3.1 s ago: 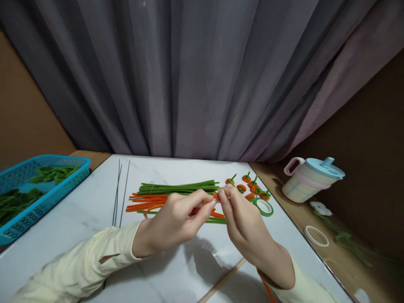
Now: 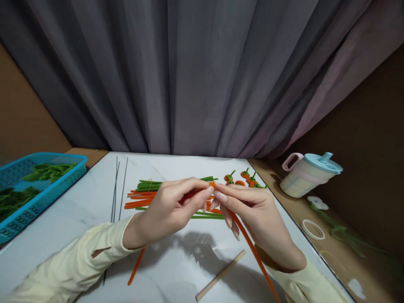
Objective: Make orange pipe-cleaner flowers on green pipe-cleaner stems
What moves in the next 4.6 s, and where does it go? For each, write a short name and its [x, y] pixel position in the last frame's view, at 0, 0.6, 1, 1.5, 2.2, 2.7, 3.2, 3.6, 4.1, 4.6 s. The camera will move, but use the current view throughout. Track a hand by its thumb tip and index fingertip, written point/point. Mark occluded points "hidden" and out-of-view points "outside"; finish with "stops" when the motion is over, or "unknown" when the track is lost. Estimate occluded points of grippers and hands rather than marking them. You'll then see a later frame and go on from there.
left hand: [209, 192]/[212, 197] [206, 192]/[209, 201] [206, 191]/[208, 203] [209, 185]/[213, 194] [209, 193]/[213, 203] [211, 190]/[208, 208] [210, 192]/[204, 212] [213, 190]/[211, 210] [214, 192]/[207, 214] [214, 191]/[208, 212]
right hand: [217, 195]/[208, 183] [215, 197]/[206, 185] [222, 201]/[209, 186] [219, 193]/[209, 175] [224, 201]/[207, 185] [226, 199]/[209, 187] [221, 196]/[206, 193] [222, 200]/[210, 191] [220, 207]/[213, 185] [220, 206]/[212, 188]

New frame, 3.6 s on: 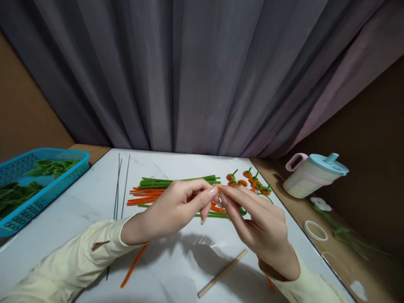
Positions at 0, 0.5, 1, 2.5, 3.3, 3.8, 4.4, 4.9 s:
left hand: [218, 189]/[216, 209] [220, 191]/[212, 213] [219, 190]/[213, 211] [216, 200]/[216, 210] [224, 197]/[221, 212] [224, 196]/[218, 209] [211, 190]/[216, 187] [209, 193]/[219, 183]
right hand: [227, 199]/[216, 190] [225, 206]/[219, 184] [225, 206]/[217, 187] [228, 203]/[216, 198] [229, 202]/[218, 206] [229, 201]/[221, 206] [225, 194]/[217, 189] [224, 195]/[218, 192]

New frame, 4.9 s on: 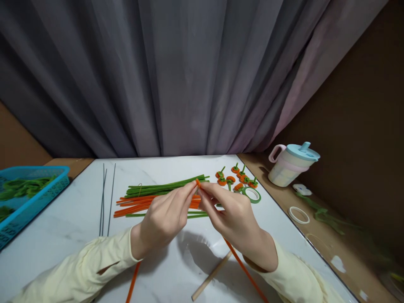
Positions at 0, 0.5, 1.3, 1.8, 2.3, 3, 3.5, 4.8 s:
long orange pipe cleaner: [198, 183] [195, 183] [195, 194] [198, 197] [199, 195] [198, 197] [196, 199] [195, 204]
left hand: [191, 194]/[199, 184] [190, 195]/[197, 187] [182, 198]/[192, 200] [176, 206]/[194, 206] [187, 200]/[200, 200] [182, 204]/[198, 201] [192, 199]/[191, 210] [192, 207]/[194, 214]
right hand: [204, 194]/[198, 193] [201, 192]/[194, 188] [208, 194]/[191, 183] [206, 201]/[200, 204] [206, 201]/[204, 205] [212, 195]/[206, 204] [213, 199]/[204, 206] [205, 204]/[197, 212]

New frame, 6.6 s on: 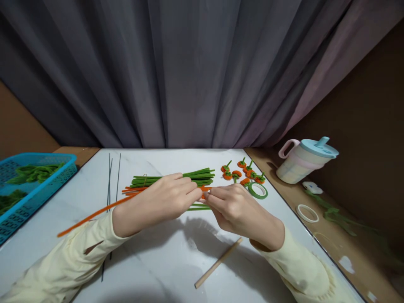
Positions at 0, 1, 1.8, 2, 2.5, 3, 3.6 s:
long orange pipe cleaner: [204, 196] [205, 198] [208, 230] [208, 234] [211, 229] [207, 231] [211, 229]
left hand: [195, 194]/[189, 202] [181, 201]/[189, 209] [173, 249]/[185, 244] [177, 251]/[184, 242] [176, 247]/[186, 237] stops
right hand: [211, 198]/[215, 212] [211, 205]/[213, 215] [237, 230]/[225, 220] [239, 234]/[225, 227] [242, 226]/[228, 225] [236, 238]/[224, 226] [234, 235]/[222, 231]

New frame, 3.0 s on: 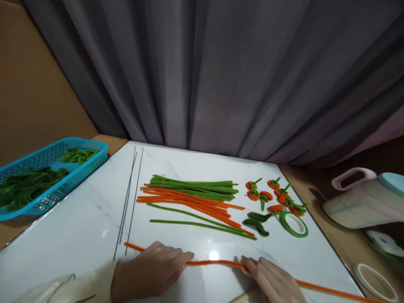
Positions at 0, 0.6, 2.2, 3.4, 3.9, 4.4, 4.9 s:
long orange pipe cleaner: [221, 262] [227, 262] [194, 275] [202, 274] [204, 272] [210, 271] [214, 274]
wooden stick: [243, 297] [243, 297] hidden [220, 302] [223, 302] outside outside
left hand: [182, 266]/[194, 259] [184, 269]/[193, 259] [158, 276]/[158, 267] [201, 285]/[214, 272] [207, 284]/[217, 274] [214, 288]/[224, 271] [215, 291]/[224, 270]

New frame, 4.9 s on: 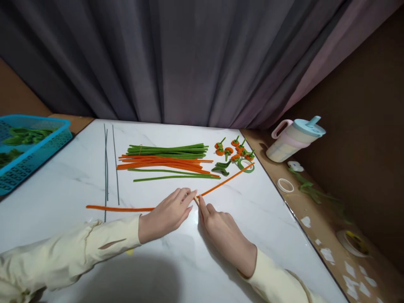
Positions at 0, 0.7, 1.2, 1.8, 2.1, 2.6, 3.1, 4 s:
long orange pipe cleaner: [191, 200] [191, 196] [196, 202] [196, 204] [196, 205] [200, 202] stops
wooden stick: [206, 217] [213, 214] [212, 218] [215, 218] stops
left hand: [192, 207]/[198, 195] [193, 194]/[192, 201] [197, 201]/[198, 209] [196, 201]/[195, 212] [196, 203]/[194, 213] [196, 203]/[196, 212] [196, 204]/[199, 212] [194, 206]/[201, 207]
right hand: [205, 214]/[200, 199] [206, 196]/[198, 200] [204, 200]/[207, 222] [206, 197]/[205, 213] [204, 198]/[195, 202] [207, 196]/[197, 198] [205, 201]/[211, 225] [207, 203]/[208, 224]

